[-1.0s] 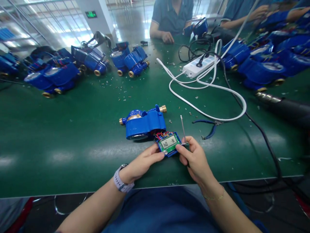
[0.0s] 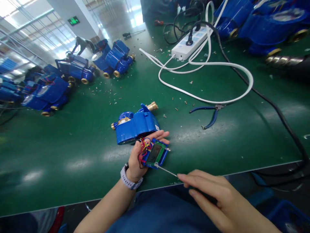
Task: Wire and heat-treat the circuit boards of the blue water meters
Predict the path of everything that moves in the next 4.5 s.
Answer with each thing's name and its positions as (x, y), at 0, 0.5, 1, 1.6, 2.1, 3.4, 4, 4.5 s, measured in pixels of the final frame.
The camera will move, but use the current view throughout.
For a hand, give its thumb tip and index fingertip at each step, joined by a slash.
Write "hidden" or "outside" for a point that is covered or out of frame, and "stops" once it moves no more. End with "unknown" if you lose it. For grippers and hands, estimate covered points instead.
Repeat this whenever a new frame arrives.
LCD circuit board in blue housing: (156, 154) (155, 154) (155, 154) (152, 161) (149, 161) stops
green-handled screwdriver: (183, 179) (174, 177) (177, 182) (176, 192) (167, 192) (158, 190) (161, 191) (158, 191)
left hand: (139, 138)/(162, 133) (130, 138)/(161, 136) (135, 139)/(160, 134) (148, 150)/(160, 142) (132, 143)/(158, 140) (133, 147)/(152, 144) (138, 148)/(157, 148) (137, 152)/(154, 149)
right hand: (194, 188)/(174, 177) (186, 186)/(166, 180) (183, 190)/(168, 180) (182, 197)/(167, 185) (175, 200)/(156, 191) (167, 204)/(150, 189) (169, 202)/(151, 191) (166, 202)/(149, 190)

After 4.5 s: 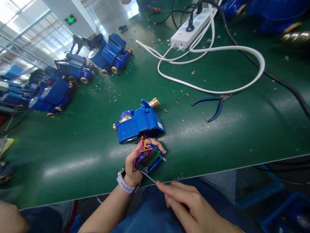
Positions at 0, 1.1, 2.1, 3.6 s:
LCD circuit board in blue housing: (150, 159) (150, 161) (150, 159) (167, 142)
green-handled screwdriver: (160, 186) (158, 188) (156, 182) (201, 126)
left hand: (137, 148)/(155, 144) (137, 149)/(153, 145) (135, 145)/(154, 140) (157, 132)/(165, 119)
right hand: (169, 197)/(152, 186) (163, 195)/(147, 182) (162, 194)/(147, 175) (168, 146)/(166, 121)

